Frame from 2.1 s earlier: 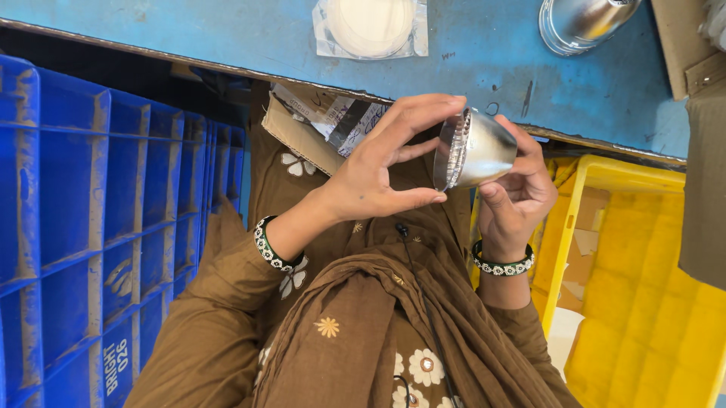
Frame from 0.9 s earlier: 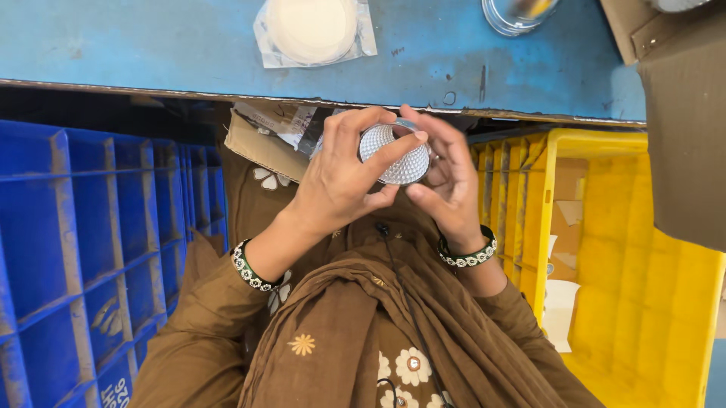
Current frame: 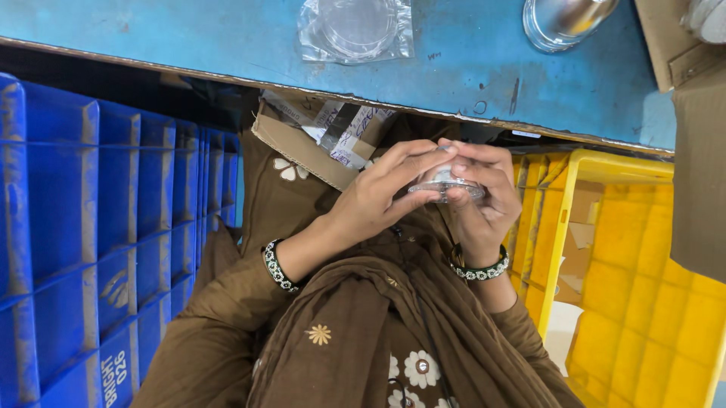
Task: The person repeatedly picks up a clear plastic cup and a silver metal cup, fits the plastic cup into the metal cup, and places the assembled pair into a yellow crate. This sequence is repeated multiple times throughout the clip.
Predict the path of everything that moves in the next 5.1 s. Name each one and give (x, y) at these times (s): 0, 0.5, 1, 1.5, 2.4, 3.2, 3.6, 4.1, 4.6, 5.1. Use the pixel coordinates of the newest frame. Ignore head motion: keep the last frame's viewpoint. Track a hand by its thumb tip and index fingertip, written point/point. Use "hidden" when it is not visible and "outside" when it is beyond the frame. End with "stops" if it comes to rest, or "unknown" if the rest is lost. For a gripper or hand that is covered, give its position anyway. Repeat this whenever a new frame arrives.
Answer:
silver metal reflector cup: (447, 179) (427, 170) (436, 191) (584, 279) hidden hidden hidden hidden hidden hidden
clear plastic disc: (446, 192) (428, 185) (435, 196) (584, 279) hidden hidden hidden hidden hidden hidden
silver metal reflector cup: (569, 14) (569, 14) (569, 14) (569, 14) (569, 14) outside (582, 58) (503, 155) (491, 169) (456, 150)
clear plastic disc: hidden hidden hidden hidden hidden hidden hidden (406, 146) (403, 139) (414, 179)
left hand: (435, 197)/(446, 150) (428, 184)/(437, 148) (438, 194)/(446, 154) (442, 176)/(449, 158) (396, 107)/(398, 51) (372, 65)/outside (358, 34)/outside (365, 141)/(416, 74) (393, 147)/(389, 93) (408, 207)/(415, 137)
right hand: (450, 192)/(455, 169) (443, 193)/(462, 162) (434, 201)/(447, 166) (602, 280)/(616, 283) (570, 191)/(577, 200) (588, 25)/(619, 14) (619, 81)/(629, 74) (549, 170)/(517, 163) (522, 177)/(496, 165) (500, 162)/(477, 167)

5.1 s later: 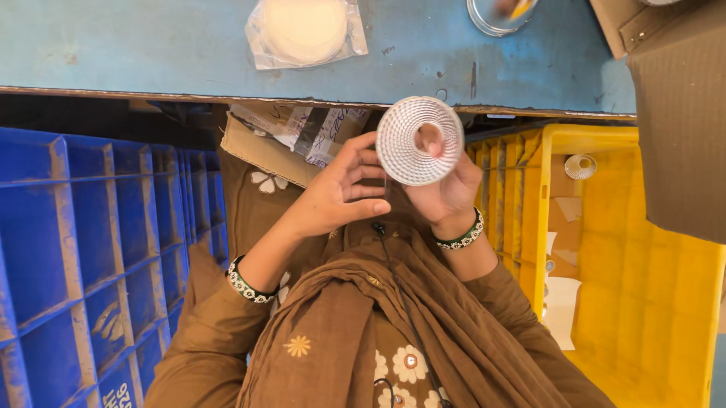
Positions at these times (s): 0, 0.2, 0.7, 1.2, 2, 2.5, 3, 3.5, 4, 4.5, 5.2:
silver metal reflector cup: (420, 141) (417, 138) (394, 157) (394, 166) (392, 166) (383, 158) (420, 154) (419, 158) (426, 163) (411, 179) (385, 171)
clear plastic disc: (385, 176) (368, 159) (379, 160) (379, 167) (379, 166) (379, 160) (418, 156) (415, 160) (429, 165) (416, 184) (394, 178)
left hand: (383, 204)/(380, 134) (365, 192)/(364, 123) (384, 204)/(383, 141) (379, 204)/(376, 141) (378, 207)/(370, 136) (386, 195)/(402, 147) (377, 366)/(403, 266) (329, 350)/(355, 254) (383, 187)/(375, 133) (397, 187)/(399, 149) (392, 180)/(383, 142)
right hand: (463, 147)/(443, 155) (464, 142)/(440, 146) (417, 178)/(423, 166) (416, 190)/(424, 176) (408, 192)/(420, 175) (385, 177)/(399, 126) (426, 162)/(427, 117) (423, 165)/(422, 122) (436, 174)/(439, 119) (419, 183)/(430, 159) (423, 180)/(432, 158)

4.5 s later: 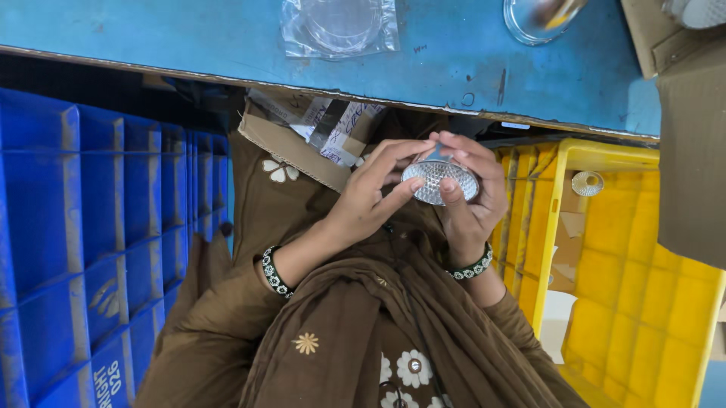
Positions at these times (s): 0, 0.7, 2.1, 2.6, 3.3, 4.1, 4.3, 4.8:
silver metal reflector cup: (440, 176) (417, 164) (422, 206) (409, 164) (404, 173) hidden hidden hidden
clear plastic disc: (440, 182) (417, 173) (421, 211) (409, 164) (403, 174) hidden hidden hidden
left hand: (419, 183)/(426, 144) (417, 175)/(413, 135) (436, 197)/(435, 177) (387, 141)/(408, 140) (395, 153)/(410, 148) (335, 76)/(340, 62) (338, 54)/(320, 0) (357, 38)/outside
right hand: (445, 181)/(457, 157) (446, 179)/(457, 157) (443, 204)/(450, 182) (411, 201)/(442, 143) (387, 210)/(425, 153) (531, 267)/(542, 268) (574, 246)/(579, 245) (561, 65)/(591, 45)

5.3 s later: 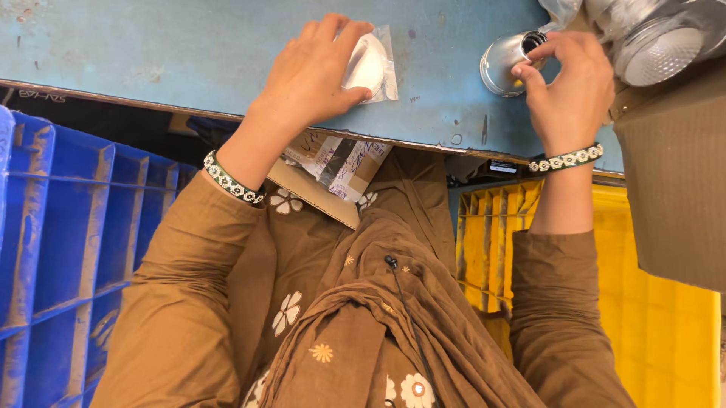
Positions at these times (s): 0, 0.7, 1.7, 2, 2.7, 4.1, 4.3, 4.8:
silver metal reflector cup: (513, 62) (525, 64) (431, 185) (430, 187) (424, 189) (416, 201) (424, 201) (420, 207)
clear plastic disc: hidden (359, 162) (411, 187) (409, 189) (405, 189) (415, 214) stops
left hand: (363, 95)/(367, 24) (359, 179)/(350, 94) (409, 228)/(414, 169) (407, 229)/(413, 171) (402, 227)/(410, 169) (405, 222)/(412, 176) (411, 220)/(409, 175) (422, 216)/(427, 188)
right hand: (525, 72)/(536, 65) (555, 74)/(562, 77) (437, 212)/(447, 201) (438, 212)/(446, 202) (434, 210)/(440, 202) (414, 215)/(423, 200) (434, 211)/(439, 194) (434, 212)/(438, 196)

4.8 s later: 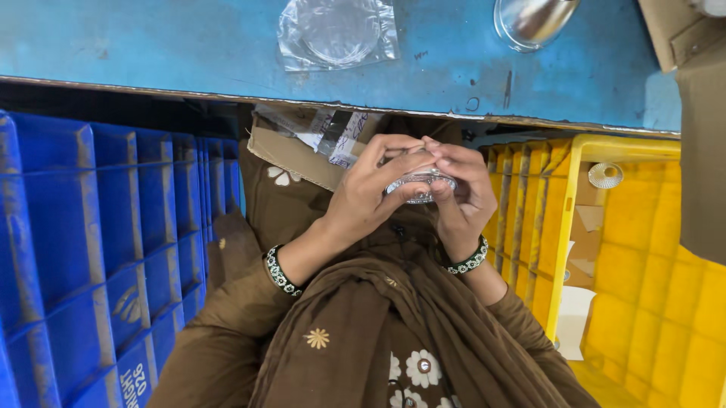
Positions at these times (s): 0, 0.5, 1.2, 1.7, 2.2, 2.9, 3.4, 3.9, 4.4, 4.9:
silver metal reflector cup: (533, 17) (533, 17) (533, 17) (533, 17) (528, 7) (540, 31) (500, 173) (468, 197) (476, 181) (452, 148)
clear plastic disc: hidden hidden hidden hidden hidden hidden (389, 141) (409, 165) (402, 189) (401, 160)
silver metal reflector cup: hidden hidden hidden hidden (502, 18) (452, 25) stops
left hand: (424, 188)/(429, 155) (424, 188)/(430, 153) (440, 207)/(452, 179) (416, 182)/(424, 160) (349, 75)/outside (354, 80)/outside (410, 168)/(419, 82) (391, 181)/(386, 134) (404, 221)/(410, 157) (400, 200)/(404, 129)
right hand: (437, 185)/(442, 164) (435, 182)/(439, 167) (559, 255)/(567, 255) (608, 220)/(599, 232) (520, 24)/outside (533, 66)/(551, 59) (512, 176)/(504, 167) (515, 188)/(472, 188) (493, 156)/(478, 185) (468, 172)/(468, 158)

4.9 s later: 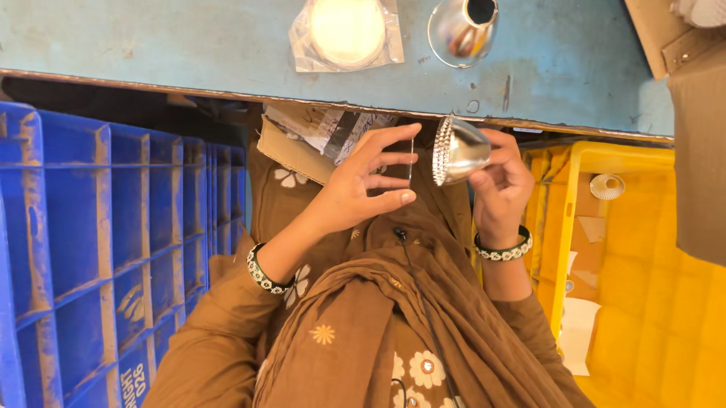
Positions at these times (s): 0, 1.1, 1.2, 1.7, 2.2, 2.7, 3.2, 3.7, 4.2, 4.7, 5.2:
silver metal reflector cup: (461, 150) (432, 159) (432, 159) (430, 163) (430, 165) (428, 167) (426, 169) (421, 173) (413, 165) (424, 171) (431, 180)
clear plastic disc: (411, 160) (410, 157) (411, 157) (408, 161) (407, 164) (406, 164) (404, 167) (399, 172) (406, 167) (424, 179) (429, 192)
left hand: (409, 199)/(414, 130) (409, 194)/(409, 121) (409, 195)/(409, 122) (410, 197)/(409, 124) (408, 198)/(409, 127) (407, 197)/(408, 127) (406, 199)/(407, 128) (402, 202)/(403, 133) (413, 199)/(418, 141) (420, 193)/(409, 139) (422, 199)/(420, 155)
right hand: (476, 173)/(476, 160) (441, 188)/(456, 170) (441, 189)/(455, 171) (439, 191)/(452, 174) (438, 193)/(453, 177) (436, 192)/(449, 178) (435, 195)/(448, 182) (432, 197)/(443, 185) (439, 187)/(451, 147) (427, 183)/(442, 151) (435, 193)/(443, 173)

